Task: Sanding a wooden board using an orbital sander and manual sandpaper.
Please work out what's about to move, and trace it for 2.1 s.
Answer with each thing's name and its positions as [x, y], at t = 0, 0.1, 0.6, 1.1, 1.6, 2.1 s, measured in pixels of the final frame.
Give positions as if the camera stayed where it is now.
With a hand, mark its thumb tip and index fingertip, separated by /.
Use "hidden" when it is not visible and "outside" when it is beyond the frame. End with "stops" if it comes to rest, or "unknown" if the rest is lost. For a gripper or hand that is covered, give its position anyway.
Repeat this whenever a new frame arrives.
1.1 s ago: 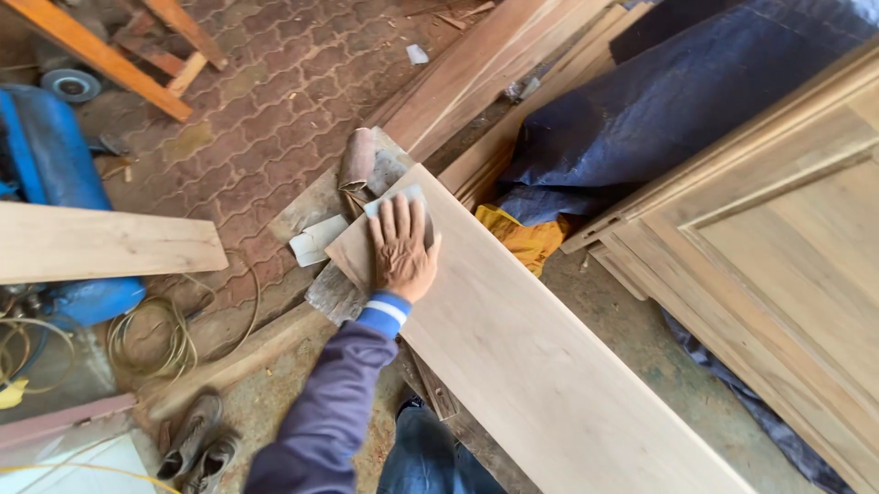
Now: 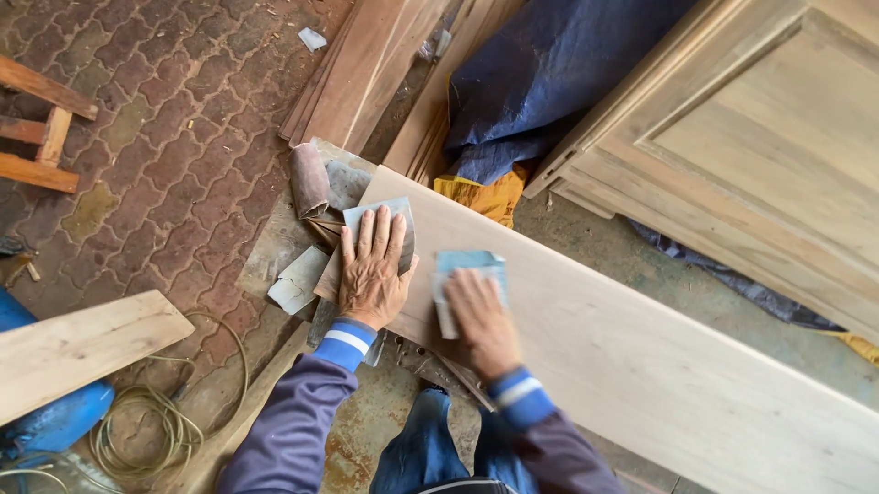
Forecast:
blue folded sandpaper sheet: [470, 285] [560, 321] [459, 289] [516, 336] [651, 409] [714, 481]
right hand: [474, 321]/[463, 285] [543, 344]/[541, 314] [475, 321]/[458, 282] [522, 374]/[515, 333] [614, 430]/[617, 388] [662, 474]/[667, 449]

